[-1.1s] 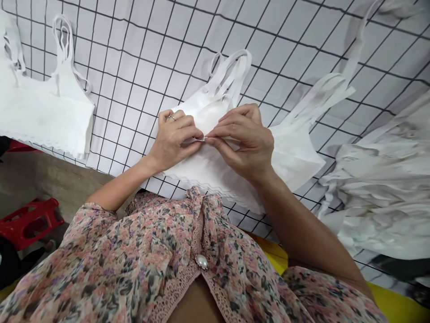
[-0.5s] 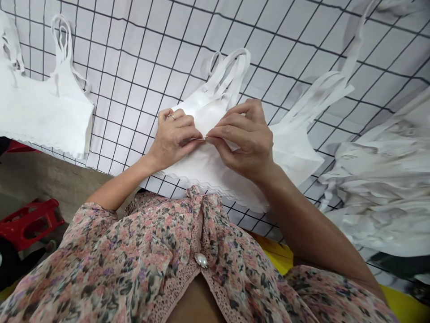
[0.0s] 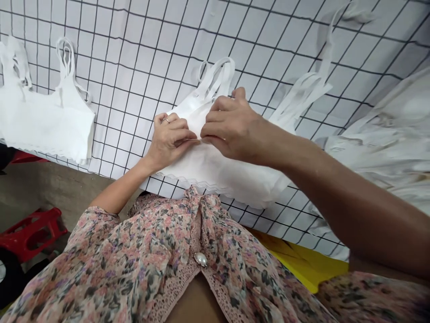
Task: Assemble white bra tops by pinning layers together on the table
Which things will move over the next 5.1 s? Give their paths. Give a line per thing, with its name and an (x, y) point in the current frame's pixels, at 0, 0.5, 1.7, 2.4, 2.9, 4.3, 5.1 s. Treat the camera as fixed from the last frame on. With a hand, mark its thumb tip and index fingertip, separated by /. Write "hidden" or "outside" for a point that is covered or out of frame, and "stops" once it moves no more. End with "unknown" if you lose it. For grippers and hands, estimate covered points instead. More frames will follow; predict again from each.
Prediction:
white bra top with thin straps: (222, 160) (223, 155) (230, 153) (236, 153) (245, 164) (234, 157) (237, 161)
left hand: (197, 137)/(193, 141) (194, 138)/(189, 140) (196, 134)/(204, 103) outside/(351, 50) outside (230, 144)/(232, 133) (243, 146)/(237, 153)
right hand: (197, 132)/(210, 143) (205, 126)/(217, 117) (321, 103)/(316, 94) (347, 46)/(345, 54) (344, 111)/(326, 113) (288, 135)/(284, 141) (256, 153)/(251, 154)

